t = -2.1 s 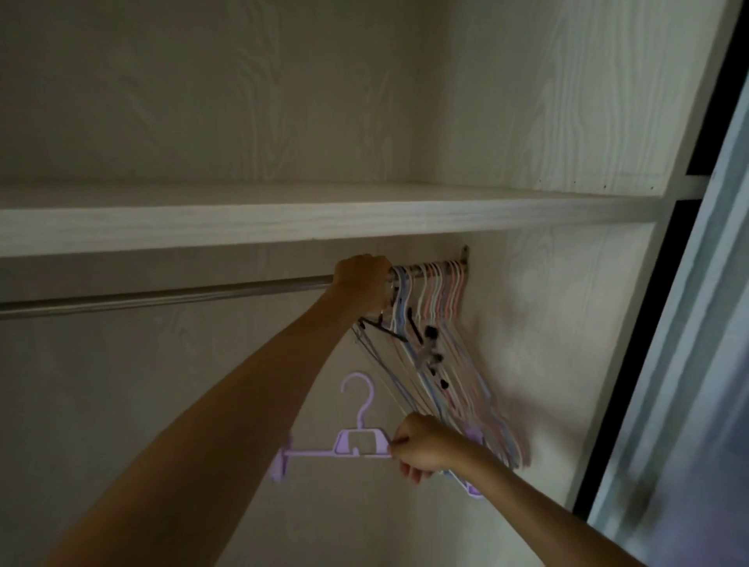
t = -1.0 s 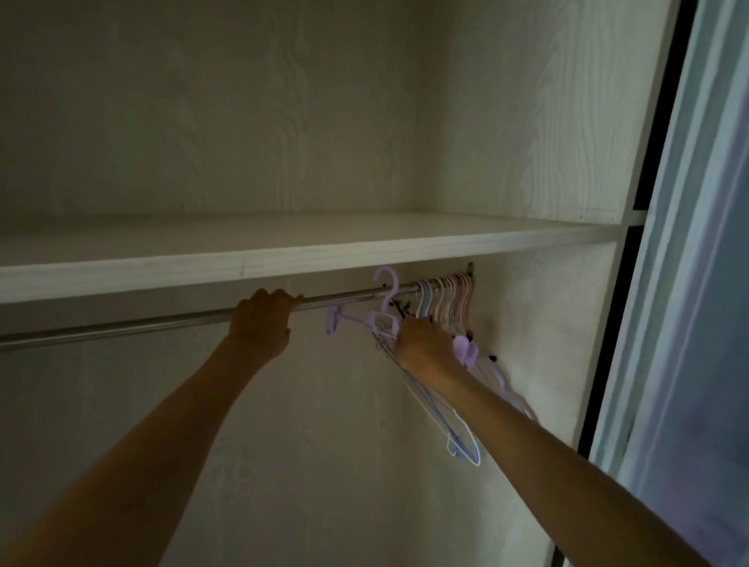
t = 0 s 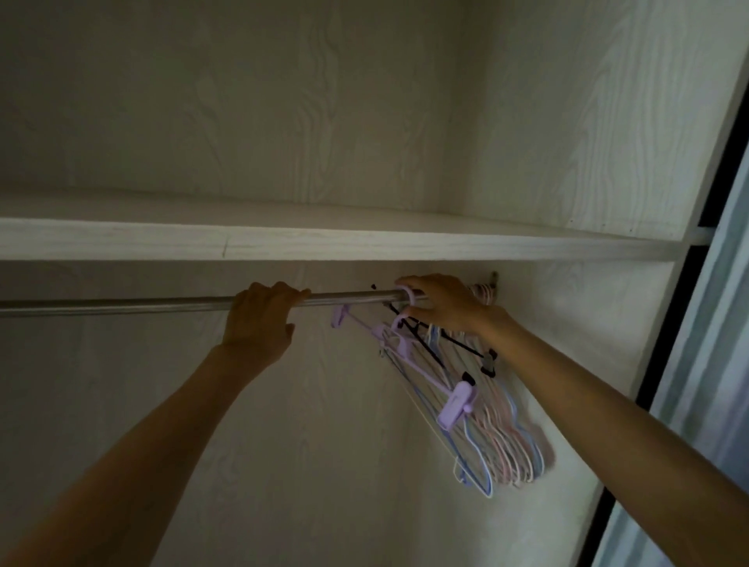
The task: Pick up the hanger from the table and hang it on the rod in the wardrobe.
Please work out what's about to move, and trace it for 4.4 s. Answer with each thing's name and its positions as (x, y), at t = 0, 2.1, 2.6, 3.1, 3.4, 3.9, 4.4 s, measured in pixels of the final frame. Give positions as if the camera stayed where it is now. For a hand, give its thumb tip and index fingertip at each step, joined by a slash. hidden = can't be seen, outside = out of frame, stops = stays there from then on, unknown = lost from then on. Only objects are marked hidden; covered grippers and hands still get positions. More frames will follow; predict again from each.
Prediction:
left hand: (292, 319)/(304, 280) outside outside outside outside outside outside
right hand: (405, 309)/(397, 281) outside outside outside outside outside outside

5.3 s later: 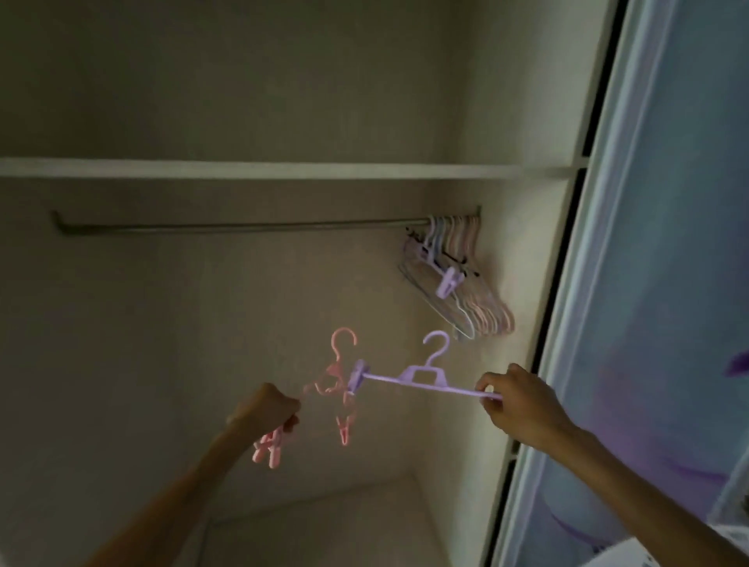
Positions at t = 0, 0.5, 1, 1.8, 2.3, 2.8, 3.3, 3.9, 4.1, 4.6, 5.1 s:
purple clip hanger: (424, 378) (383, 257) (396, 257) (407, 254) (422, 256) stops
salmon pink clip hanger: (321, 395) (298, 300) (316, 283) (322, 272) (318, 282) (356, 307) (389, 263) (390, 266) (391, 269) (391, 275) (412, 271)
left hand: (292, 408)/(290, 428) (287, 301)/(291, 311) (301, 285)/(311, 292) (308, 275)/(315, 282) (317, 286)/(320, 291) (374, 321)/(367, 331) (376, 212)/(371, 193) (388, 223)/(388, 214) (389, 221)/(375, 221) (401, 276)/(390, 275) (416, 274)/(417, 279)
right hand: (482, 396)/(477, 391) (432, 299)/(425, 280) (428, 298)/(423, 285) (407, 235)/(411, 213) (379, 245)/(384, 241) (363, 291)/(359, 293) (386, 244)/(388, 232) (383, 222)/(396, 215) (384, 230)/(394, 221) (391, 234)/(392, 218) (417, 229)/(413, 214)

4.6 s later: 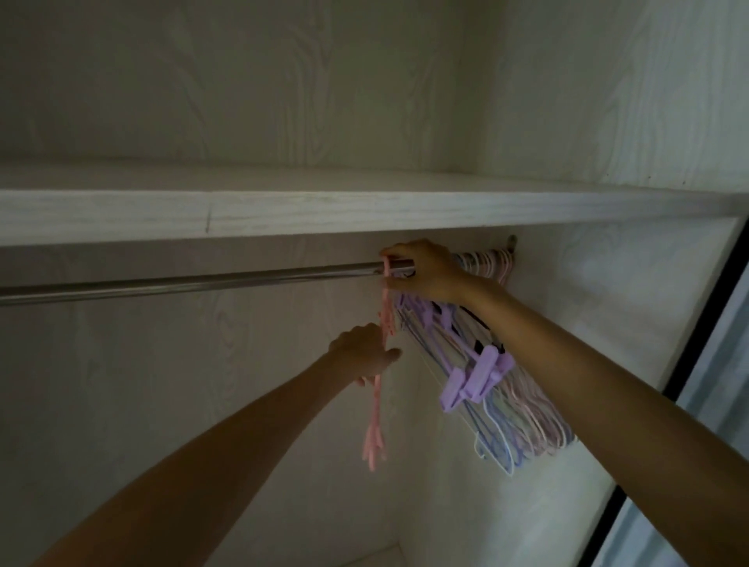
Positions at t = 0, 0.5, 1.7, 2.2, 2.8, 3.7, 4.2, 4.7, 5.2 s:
salmon pink clip hanger: (382, 357) (415, 348) stops
left hand: (396, 352)/(378, 345) (419, 346)/(419, 349) outside outside outside outside outside outside outside
right hand: (381, 285)/(380, 255) (422, 273)/(413, 246) outside outside outside outside outside outside outside

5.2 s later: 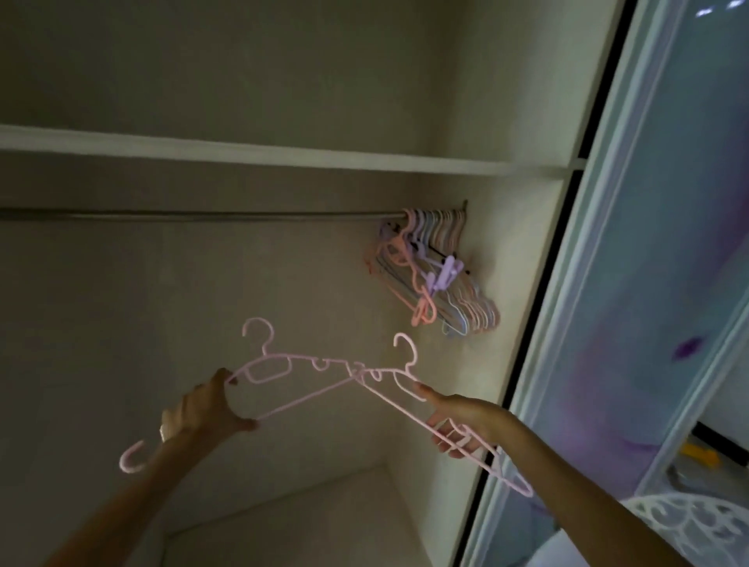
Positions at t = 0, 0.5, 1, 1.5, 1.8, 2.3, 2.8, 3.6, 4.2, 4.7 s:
light pink plastic hanger: (427, 409) (387, 357) (374, 358) (373, 255) (368, 269) (361, 266) (404, 271) (403, 268) (402, 265) (410, 263)
light pink plastic hanger: (269, 383) (261, 325) (284, 358) (304, 283) (309, 283) (331, 284) (338, 285) (366, 263) (372, 267) (401, 266)
left hand: (262, 425)/(235, 383) (239, 301)/(214, 326) (280, 331)/(238, 332) (286, 265)/(269, 276) (298, 260)/(272, 268) (321, 267)/(306, 271) (329, 265)/(317, 275) (324, 228)/(326, 201) (318, 250)/(310, 203) (316, 256)/(309, 204)
right hand: (414, 380)/(427, 431) (378, 335)/(393, 380) (363, 333)/(376, 373) (359, 228)/(368, 246) (349, 245)/(364, 266) (354, 220)/(355, 204) (396, 228)/(394, 210) (373, 213)/(370, 218) (365, 218)/(368, 204) (396, 231)/(395, 210)

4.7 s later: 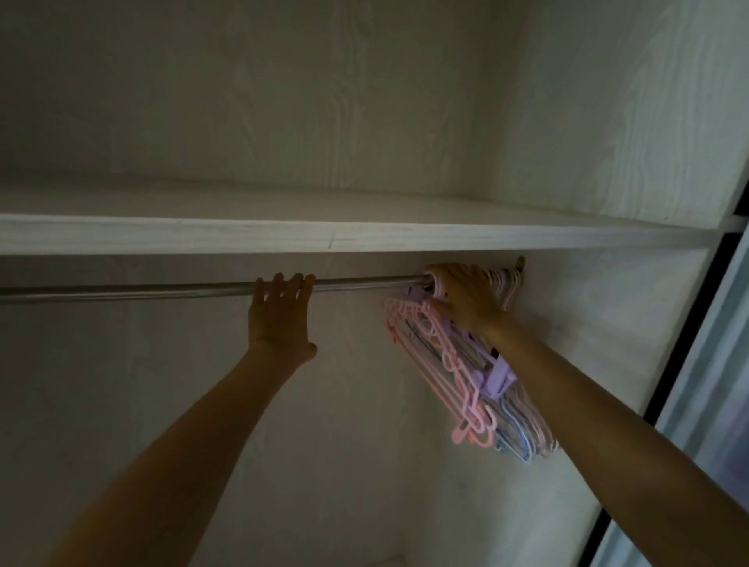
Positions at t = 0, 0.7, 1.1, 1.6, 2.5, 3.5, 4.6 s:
left hand: (317, 342)/(309, 268) (413, 455)/(399, 415) outside outside outside outside outside
right hand: (429, 300)/(428, 270) (537, 432)/(533, 429) outside outside outside outside outside

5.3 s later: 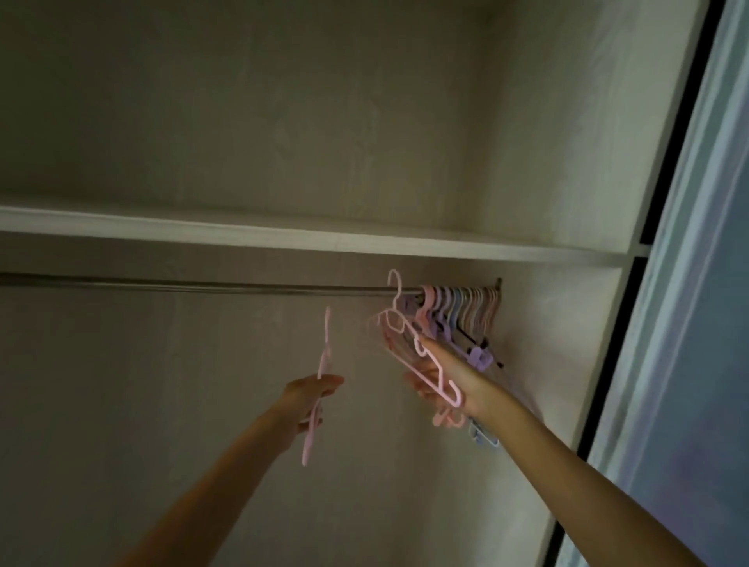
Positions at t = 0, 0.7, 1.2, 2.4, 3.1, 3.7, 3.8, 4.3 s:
light pink plastic hanger: (407, 341) (381, 345) (415, 341) stops
light pink plastic hanger: (320, 386) (312, 362) (312, 369) (385, 336) (389, 346) (416, 342) stops
left hand: (339, 381)/(337, 383) (332, 362)/(332, 366) (328, 368)/(332, 375) (319, 318)/(321, 276) (320, 330)/(322, 276) (323, 334)/(322, 277) (323, 334)/(319, 278) (397, 442)/(405, 436)
right hand: (418, 339)/(407, 354) (386, 306)/(400, 289) (410, 307)/(416, 288) (385, 310)/(387, 319) (381, 308)/(388, 281) (418, 313)/(419, 283) (424, 320)/(419, 291) (498, 429)/(501, 434)

